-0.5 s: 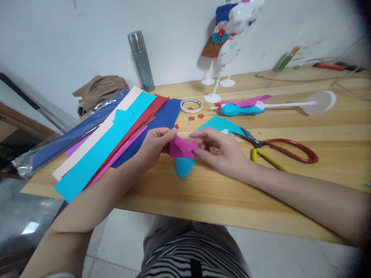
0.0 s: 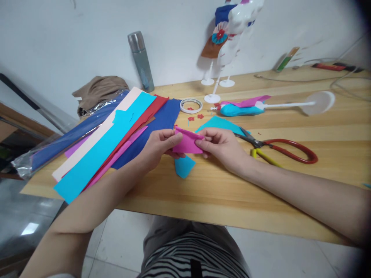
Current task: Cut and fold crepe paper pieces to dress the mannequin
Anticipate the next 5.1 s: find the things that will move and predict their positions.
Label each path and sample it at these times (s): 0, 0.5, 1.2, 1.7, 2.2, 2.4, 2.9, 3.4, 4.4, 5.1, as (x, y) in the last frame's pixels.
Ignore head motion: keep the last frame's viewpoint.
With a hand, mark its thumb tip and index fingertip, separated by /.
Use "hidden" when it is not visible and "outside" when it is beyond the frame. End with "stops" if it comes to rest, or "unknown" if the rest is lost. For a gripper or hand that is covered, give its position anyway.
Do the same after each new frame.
small magenta crepe paper square: (188, 143) (189, 145) (188, 142) (187, 141) (191, 136) (192, 136) (187, 125) (188, 143) (189, 146) (188, 143)
left hand: (187, 135)/(182, 144) (189, 136)/(178, 146) (187, 139)/(182, 145) (193, 143)/(183, 148) (190, 137)/(180, 148) (193, 142)/(182, 146) (179, 124)/(181, 135) (190, 143)/(183, 152) (189, 138)/(177, 142) (185, 137)/(176, 140)
right hand: (190, 142)/(197, 144) (190, 140)/(198, 147) (196, 146)/(188, 131) (192, 146)/(197, 153) (194, 139)/(200, 143) (193, 138)/(201, 144) (200, 139)/(194, 127) (199, 144)/(187, 134) (189, 147)/(199, 147) (195, 146)/(195, 139)

